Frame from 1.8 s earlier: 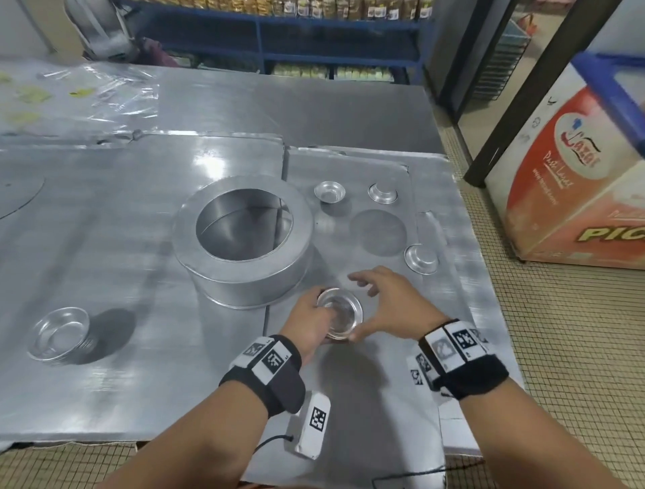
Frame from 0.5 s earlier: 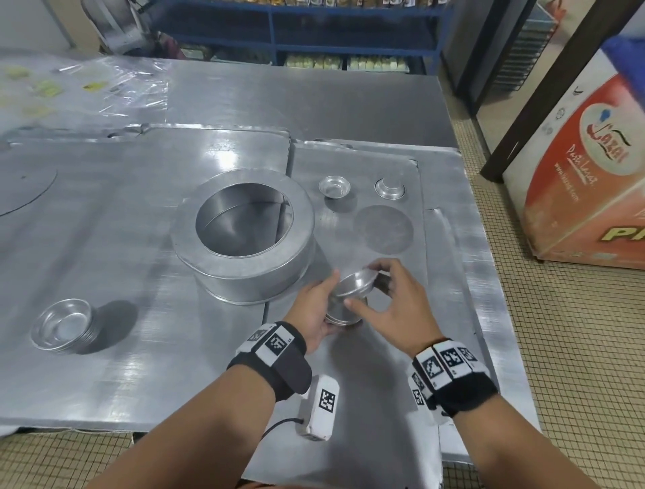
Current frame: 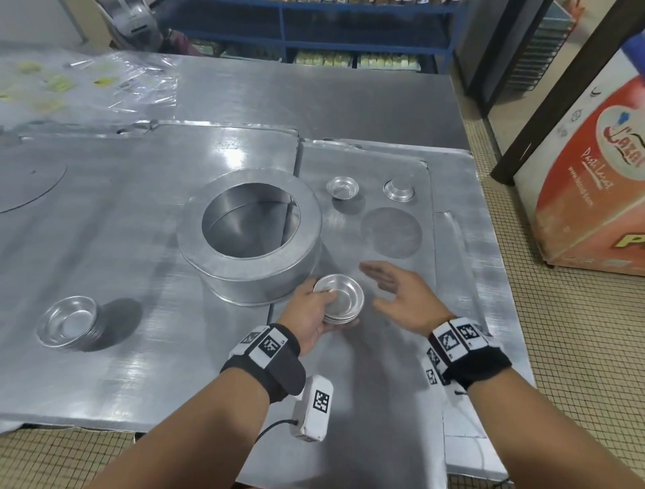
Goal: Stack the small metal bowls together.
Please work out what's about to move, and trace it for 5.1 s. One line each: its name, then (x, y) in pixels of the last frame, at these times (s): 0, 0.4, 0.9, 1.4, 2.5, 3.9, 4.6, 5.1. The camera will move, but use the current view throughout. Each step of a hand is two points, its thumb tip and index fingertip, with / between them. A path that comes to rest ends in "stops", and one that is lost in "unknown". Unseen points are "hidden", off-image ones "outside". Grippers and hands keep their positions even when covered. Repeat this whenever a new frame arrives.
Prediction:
short stack of small metal bowls: (340, 298) (337, 293) (329, 296) (320, 305) (314, 311) (284, 320) (307, 329) (258, 331)
small metal bowl: (340, 295) (337, 288) (328, 287) (315, 299) hidden hidden hidden hidden
small metal bowl: (399, 191) (399, 191) (392, 187) (379, 192) (306, 306) (270, 314) hidden hidden
small metal bowl: (343, 189) (343, 189) (343, 189) (343, 189) (343, 189) (346, 204) (302, 322) (257, 328)
left hand: (336, 297)/(341, 286) (336, 292)/(341, 276) (326, 291)/(330, 280) (318, 304)/(323, 288) (310, 306)/(317, 294) (283, 313)/(287, 309) (303, 316)/(316, 305) (254, 331)/(271, 317)
right hand: (375, 302)/(362, 267) (398, 215)/(405, 203) (389, 195)/(405, 194) (374, 199)/(391, 176) (356, 277)/(346, 247) (334, 223)/(354, 211) (281, 365)/(286, 323) (265, 331)/(264, 328)

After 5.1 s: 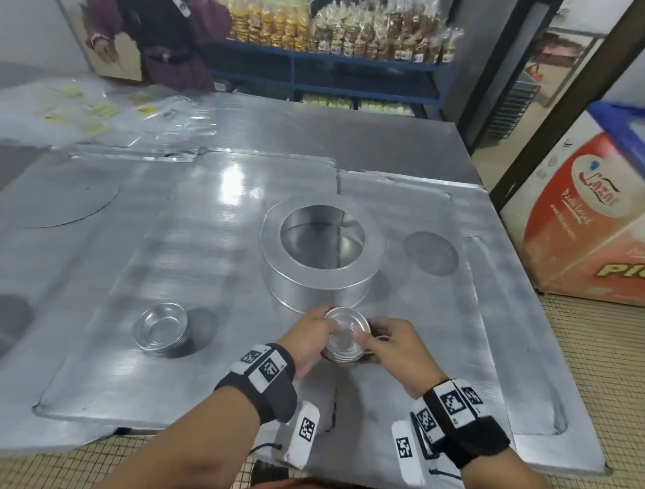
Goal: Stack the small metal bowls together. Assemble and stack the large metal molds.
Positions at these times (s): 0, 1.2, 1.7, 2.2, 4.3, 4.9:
short stack of small metal bowls: (346, 335) (226, 338) (223, 320) (205, 218) (303, 148) (303, 148)
tall stack of small metal bowls: (162, 329) (164, 328) (166, 313) (160, 206) (277, 141) (276, 142)
left hand: (344, 334)/(352, 323) (149, 344)/(153, 338) (161, 327)/(159, 315) (153, 216)/(154, 208) (268, 136)/(262, 137) (272, 156)/(271, 158)
right hand: (355, 334)/(352, 331) (238, 342)/(236, 333) (238, 328)/(235, 321) (217, 224)/(215, 219) (306, 142)/(316, 140) (330, 173)/(338, 170)

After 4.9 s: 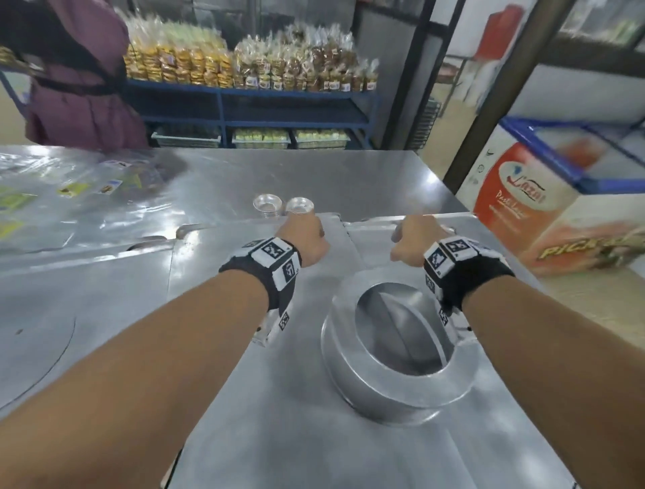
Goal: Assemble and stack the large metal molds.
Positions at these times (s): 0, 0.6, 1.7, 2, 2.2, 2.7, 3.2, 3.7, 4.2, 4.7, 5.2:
large round metal mold: (400, 343) (393, 343) (374, 398) outside outside outside outside stops
large flat metal disc: (15, 348) (15, 348) (15, 348) (15, 348) (15, 348) (15, 348) (15, 348) (15, 348) (15, 348) outside outside
left hand: (321, 245)/(319, 247) (387, 362)/(346, 340) (298, 475)/(312, 429) outside/(277, 460) outside/(265, 464) outside outside/(230, 478) outside outside outside outside
right hand: (398, 255)/(400, 248) (454, 365)/(478, 359) (507, 450)/(466, 367) (519, 459)/(454, 405) (464, 451)/(441, 424) (447, 488)/(429, 445) (403, 401)/(418, 407) (66, 361)/(100, 333) (28, 369)/(57, 341) (10, 380)/(48, 286) outside/(26, 238)

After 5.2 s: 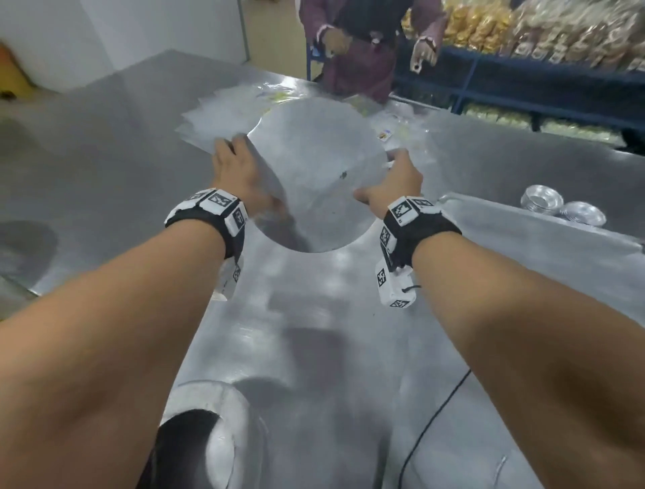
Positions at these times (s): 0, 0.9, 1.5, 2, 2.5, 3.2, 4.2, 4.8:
large flat metal disc: (315, 174) outside outside outside outside outside outside outside
left hand: (271, 197)/(245, 152) outside outside outside outside outside outside outside
right hand: (358, 191)/(383, 162) outside outside outside outside outside outside outside

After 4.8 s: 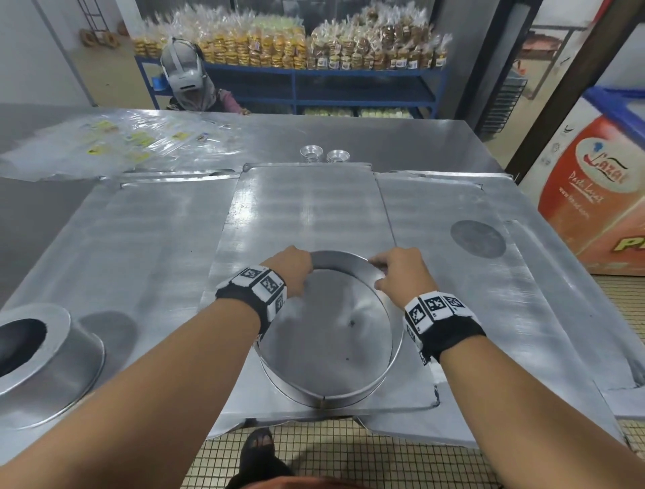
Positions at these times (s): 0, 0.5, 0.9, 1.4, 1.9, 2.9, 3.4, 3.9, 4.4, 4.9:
large round metal mold: (328, 330) (326, 328) (330, 318) (353, 217) (411, 144) (392, 132) (379, 145) stops
large flat metal disc: (326, 333) (325, 338) (328, 326) (349, 222) (413, 136) (406, 131) (397, 141) (400, 141) hidden hidden
left hand: (297, 281)/(298, 284) (264, 292)/(259, 288) (257, 294)/(259, 292) (282, 219)/(288, 222) (362, 156)/(370, 149) (379, 147)/(380, 143) (372, 147)/(368, 147) (370, 141)/(363, 150) (332, 153)/(325, 159) (128, 255)/(117, 249)
right hand: (385, 284)/(366, 270) (399, 298)/(387, 289) (411, 310)/(401, 309) (404, 250)/(404, 243) (449, 177)/(451, 163) (423, 147)/(422, 147) (412, 144)/(415, 145) (414, 153)/(418, 155) (374, 160)/(374, 158) (199, 245)/(203, 239)

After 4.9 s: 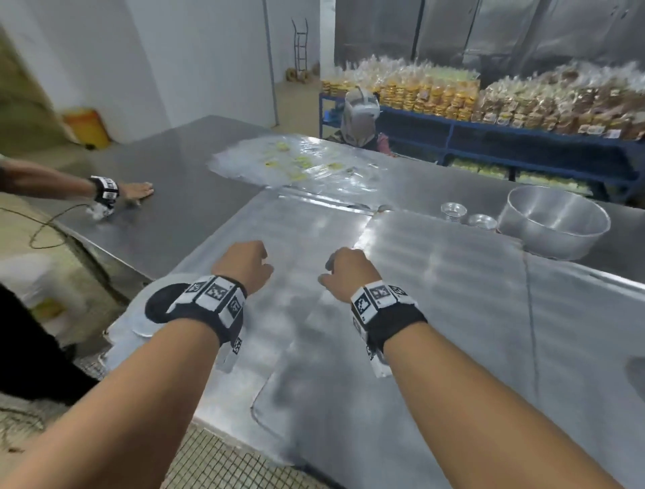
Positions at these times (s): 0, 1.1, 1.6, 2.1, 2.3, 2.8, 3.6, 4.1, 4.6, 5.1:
medium round metal mold: (166, 308) (220, 273) (366, 284) (480, 335) (500, 364) (513, 410) (579, 445) stops
small flat metal disc: (636, 376) (636, 376) (636, 376) (636, 376) (636, 376) (636, 376) (636, 376) (636, 376) outside outside
left hand: (268, 265)/(262, 257) (199, 274)/(179, 274) (334, 249)/(341, 279) (432, 301)/(450, 292) (452, 324)/(463, 306) (447, 379)/(472, 348) outside/(622, 354) (640, 406)/(624, 377) outside/(634, 350) outside
right hand: (324, 277)/(328, 272) (241, 279)/(258, 275) (398, 296)/(417, 281) (522, 352)/(518, 320) (540, 359)/(525, 353) (538, 429)/(524, 397) (633, 411)/(642, 400) outside outside outside

